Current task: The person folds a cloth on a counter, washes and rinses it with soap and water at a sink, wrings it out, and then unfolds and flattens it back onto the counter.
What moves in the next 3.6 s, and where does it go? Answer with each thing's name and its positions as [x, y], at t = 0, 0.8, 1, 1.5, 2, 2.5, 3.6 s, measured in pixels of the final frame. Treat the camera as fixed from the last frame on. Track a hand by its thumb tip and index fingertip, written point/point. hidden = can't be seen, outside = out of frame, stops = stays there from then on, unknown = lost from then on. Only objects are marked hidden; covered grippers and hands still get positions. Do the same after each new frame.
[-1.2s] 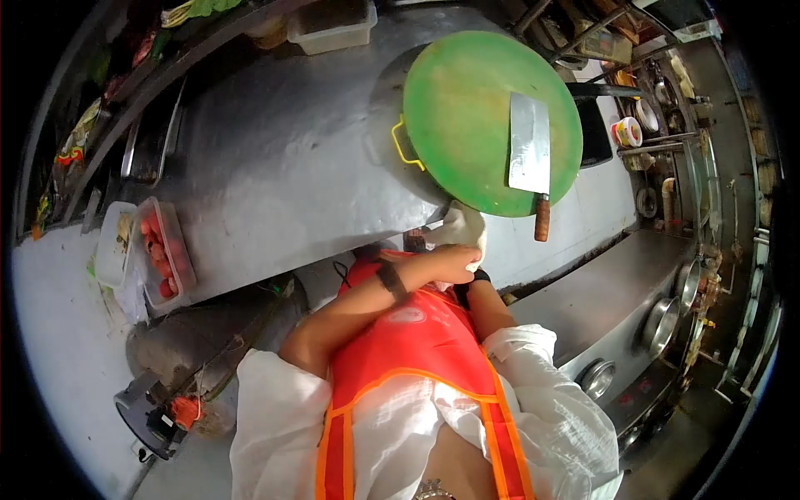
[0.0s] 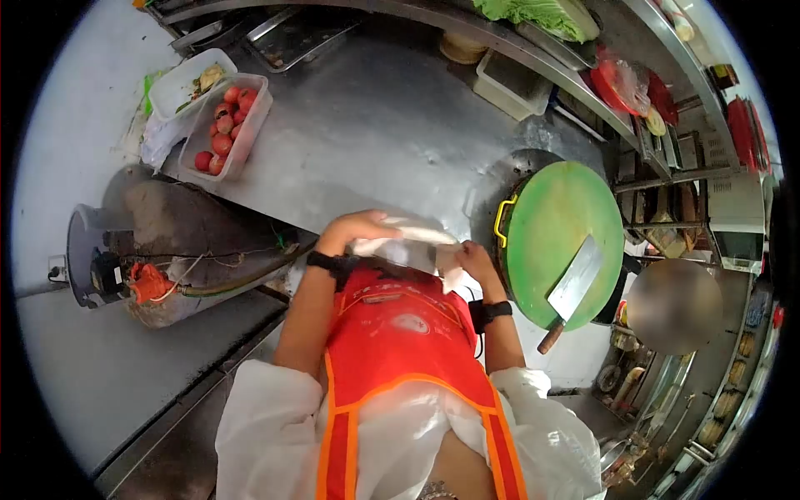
white cloth: [415, 237] [396, 248] [397, 241] [382, 245] [403, 199] [394, 197] [392, 172]
left hand: [401, 234]/[386, 219] [361, 228]/[364, 223] [358, 228]/[363, 220] [332, 232]/[335, 220] [384, 199]/[385, 199] [352, 193]/[356, 194] [348, 175]/[356, 177]
right hand: [455, 254]/[459, 249] [440, 259]/[443, 259] [438, 253]/[444, 243] [433, 250]/[434, 244] [447, 213]/[441, 211] [447, 216]/[437, 214] [449, 173]/[445, 174]

